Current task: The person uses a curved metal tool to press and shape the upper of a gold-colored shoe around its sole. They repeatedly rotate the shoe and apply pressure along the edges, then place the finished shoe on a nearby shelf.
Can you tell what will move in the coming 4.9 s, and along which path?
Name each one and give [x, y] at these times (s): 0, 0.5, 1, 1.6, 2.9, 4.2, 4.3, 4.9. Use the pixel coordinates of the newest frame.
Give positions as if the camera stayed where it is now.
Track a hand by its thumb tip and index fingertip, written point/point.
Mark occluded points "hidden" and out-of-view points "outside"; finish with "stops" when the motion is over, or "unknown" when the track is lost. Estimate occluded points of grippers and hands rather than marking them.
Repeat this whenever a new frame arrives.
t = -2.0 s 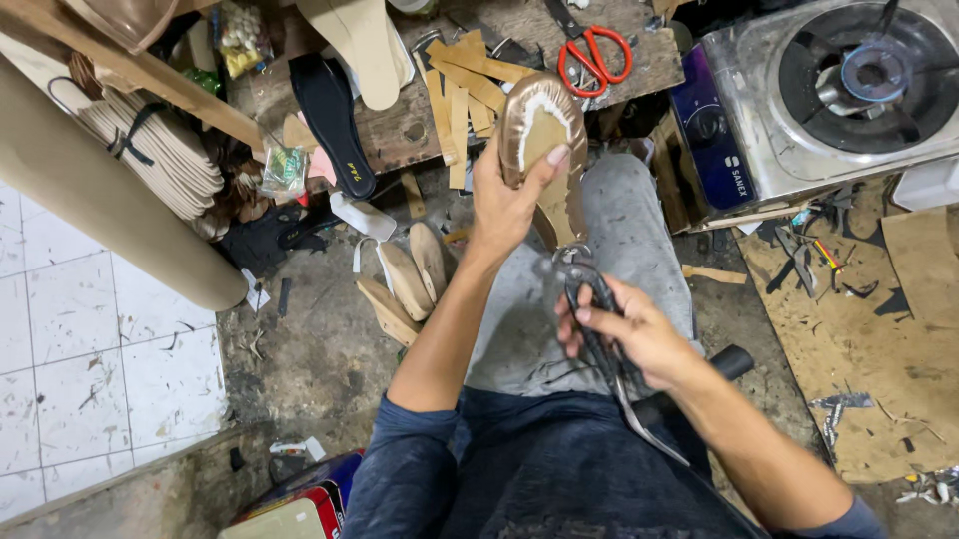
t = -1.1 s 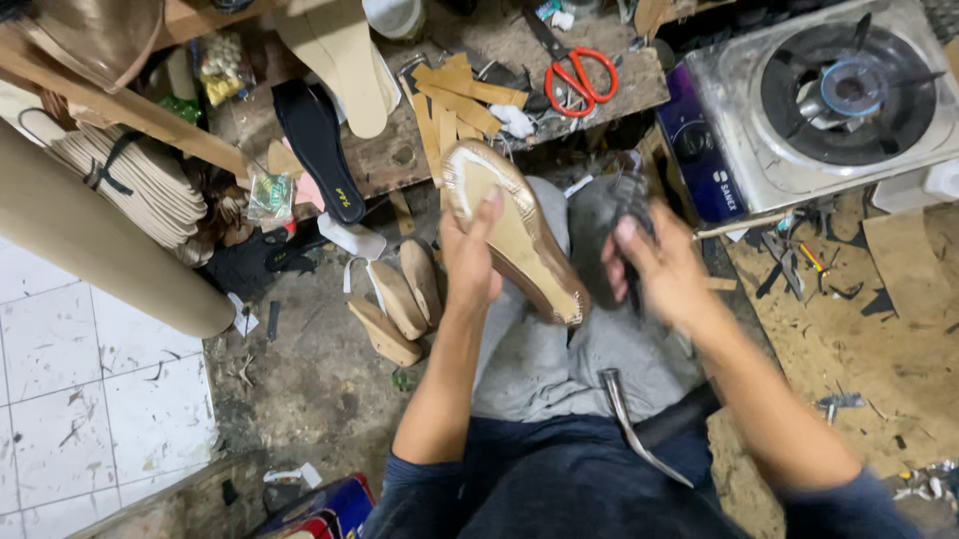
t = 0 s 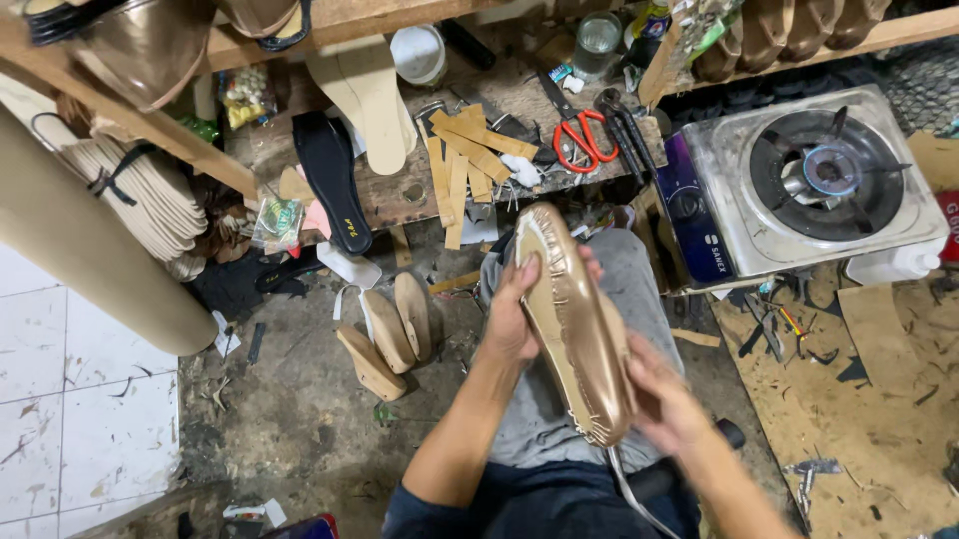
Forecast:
gold shoe on a wooden last: [574, 322] [580, 312] [607, 316] [616, 293] [599, 307] [597, 281] [597, 281] [590, 275]
tan cardboard strip: [485, 136] [485, 136] [485, 136] [485, 136] [485, 136] [815, 100] [863, 118] [876, 157]
left hand: [535, 260]/[568, 241] [519, 197]/[612, 205] [524, 221]/[600, 217] [571, 260]/[582, 228] [541, 290]/[555, 278] [539, 285]/[526, 257] [537, 284]/[524, 256] [528, 278]/[513, 253]
right hand: [627, 364]/[594, 335] [569, 416]/[621, 349] [611, 439]/[605, 351] [675, 359]/[606, 378] [688, 267]/[688, 256] [833, 142]/[839, 134] [869, 160]/[870, 153] [880, 186]/[878, 179]

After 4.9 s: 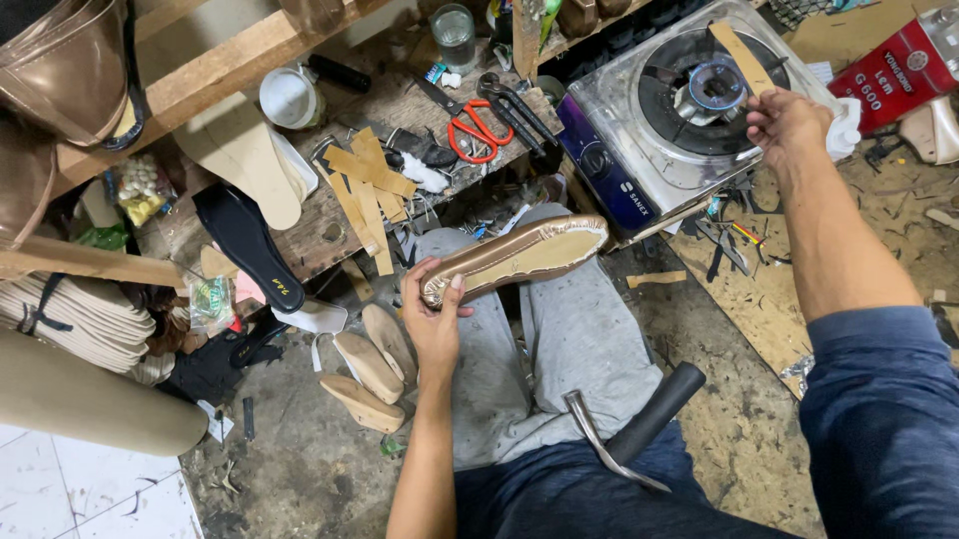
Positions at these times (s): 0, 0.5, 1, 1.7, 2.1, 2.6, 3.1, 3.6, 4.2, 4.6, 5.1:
gold shoe on a wooden last: [515, 258] [507, 246] [506, 242] [509, 239] [521, 234] [519, 234] [518, 232] [519, 233] [524, 230] [525, 228] [540, 291]
curved metal hammer with black handle: [641, 427] [641, 427] [641, 427] [622, 435] [587, 349] [580, 345] [584, 276] [621, 271] [506, 298] [491, 306] [635, 439]
tan cardboard strip: [743, 60] [731, 89] [512, 228] [509, 239] [519, 235] [516, 236] [515, 234] [521, 233] [528, 228] [526, 229] hidden
left hand: [456, 280]/[436, 259] [450, 256]/[430, 238] [416, 247]/[436, 233] [444, 247]/[431, 234] [458, 241]/[447, 228] [455, 240]/[441, 227] [472, 238]/[446, 228] [467, 236]/[441, 225] [420, 240]/[443, 233] [416, 243]/[443, 225] [478, 314]/[456, 271]
right hand: [764, 84]/[760, 78] [765, 111]/[766, 105] [580, 211]/[578, 210] [659, 423]/[635, 381] [589, 357]/[586, 325] [586, 323]/[586, 304] [565, 290]/[578, 286] [603, 277]/[617, 267] [512, 301]/[517, 287] [491, 309]/[499, 286] [668, 347]/[664, 358]

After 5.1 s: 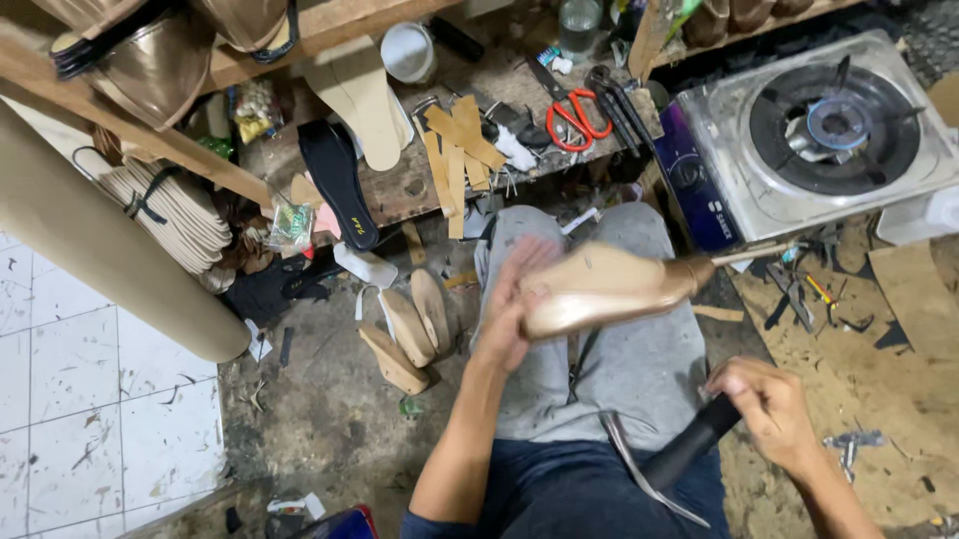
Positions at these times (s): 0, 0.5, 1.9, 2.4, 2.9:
gold shoe on a wooden last: [611, 289] [441, 59] hidden hidden hidden
curved metal hammer with black handle: [682, 452] [707, 428] stops
left hand: [546, 296]/[532, 252] [390, 127]/[402, 115] unknown
right hand: [727, 376]/[719, 388] [601, 361]/[610, 364] [599, 344]/[600, 333] [597, 347]/[598, 336] [597, 351]/[595, 339]

